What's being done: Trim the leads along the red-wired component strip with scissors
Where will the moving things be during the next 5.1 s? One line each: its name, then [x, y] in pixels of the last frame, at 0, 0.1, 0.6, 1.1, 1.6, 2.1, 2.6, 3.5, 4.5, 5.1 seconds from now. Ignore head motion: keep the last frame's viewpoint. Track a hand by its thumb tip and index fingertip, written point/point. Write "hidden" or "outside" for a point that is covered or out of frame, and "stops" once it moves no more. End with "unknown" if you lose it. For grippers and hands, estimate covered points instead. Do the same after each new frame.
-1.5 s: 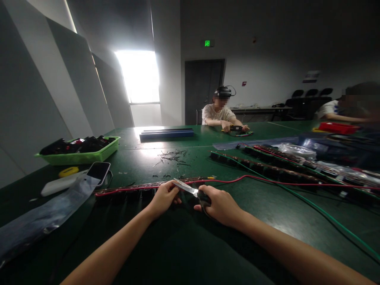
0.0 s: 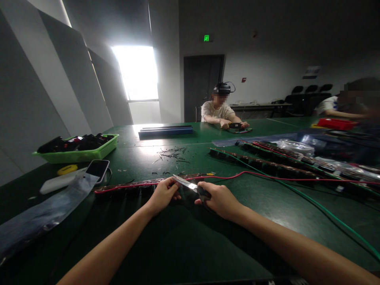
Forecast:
right hand: [196, 202]/[196, 187] [195, 202]/[196, 187] [195, 201]/[196, 187] [196, 199]/[196, 188] [197, 200]/[199, 190] [198, 200]/[198, 185] [200, 199]/[196, 183] [211, 186]/[207, 173] [206, 180]/[208, 172] [207, 182]/[208, 174]

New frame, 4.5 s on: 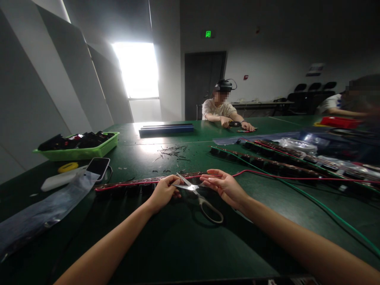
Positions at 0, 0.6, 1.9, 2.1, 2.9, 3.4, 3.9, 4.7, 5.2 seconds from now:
black-handled metal scissors: [197, 192] [197, 193] [195, 191] [194, 190] [192, 185] stops
right hand: [207, 178]/[209, 171] [209, 181]/[210, 172] [203, 204]/[195, 182] [204, 204]/[194, 182] [202, 200]/[194, 184] stops

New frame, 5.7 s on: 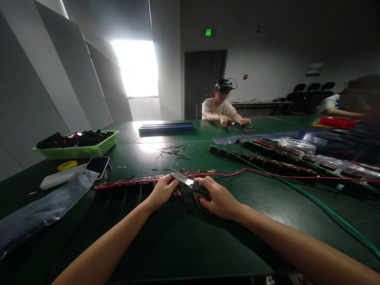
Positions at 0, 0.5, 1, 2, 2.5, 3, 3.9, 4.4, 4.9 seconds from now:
black-handled metal scissors: [192, 184] [191, 183] [191, 182] [192, 182] [197, 177] [194, 178] [192, 184] stops
right hand: [201, 199]/[194, 181] [201, 198]/[193, 181] [200, 197]/[196, 180] [200, 195]/[197, 180] [203, 188]/[201, 176] [204, 192]/[198, 178] [200, 199]/[195, 182] stops

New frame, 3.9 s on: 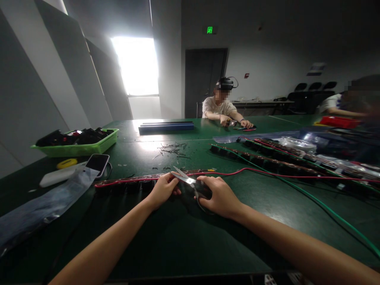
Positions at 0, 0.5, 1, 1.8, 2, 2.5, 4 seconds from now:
black-handled metal scissors: [193, 183] [193, 182] [193, 182] [192, 182] [192, 182] [202, 174] [196, 178]
right hand: [201, 198]/[196, 181] [200, 197]/[195, 181] [200, 196]/[195, 181] [200, 196]/[196, 179] [200, 196]/[195, 179] [203, 184]/[203, 171] [201, 191]/[199, 178]

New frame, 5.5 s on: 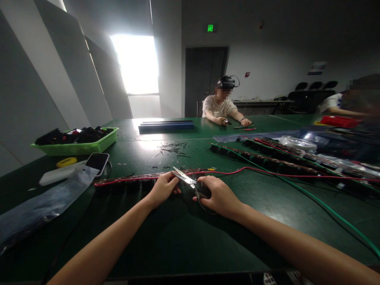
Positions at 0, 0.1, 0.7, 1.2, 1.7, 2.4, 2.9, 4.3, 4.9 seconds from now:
right hand: [196, 198]/[196, 183] [196, 198]/[197, 183] [196, 198]/[197, 183] [197, 197]/[197, 182] [197, 198]/[197, 183] [203, 188]/[199, 177] [206, 190]/[198, 178] [197, 199]/[199, 185] [197, 199]/[199, 185]

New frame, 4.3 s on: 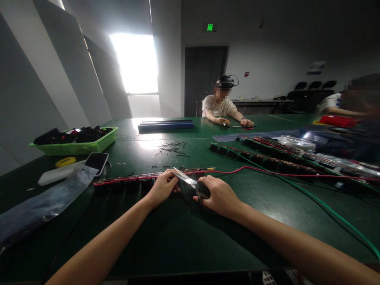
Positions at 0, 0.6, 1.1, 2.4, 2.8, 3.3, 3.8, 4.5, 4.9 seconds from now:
black-handled metal scissors: [194, 184] [193, 184] [193, 183] [198, 179] [201, 176] [201, 175] [201, 173] [195, 184] [195, 184]
right hand: [196, 198]/[198, 185] [196, 198]/[198, 184] [195, 198]/[199, 185] [196, 192]/[200, 183] [202, 185]/[198, 176] [206, 186]/[200, 175] [206, 186]/[202, 175] [200, 194]/[199, 182] [201, 194]/[199, 183]

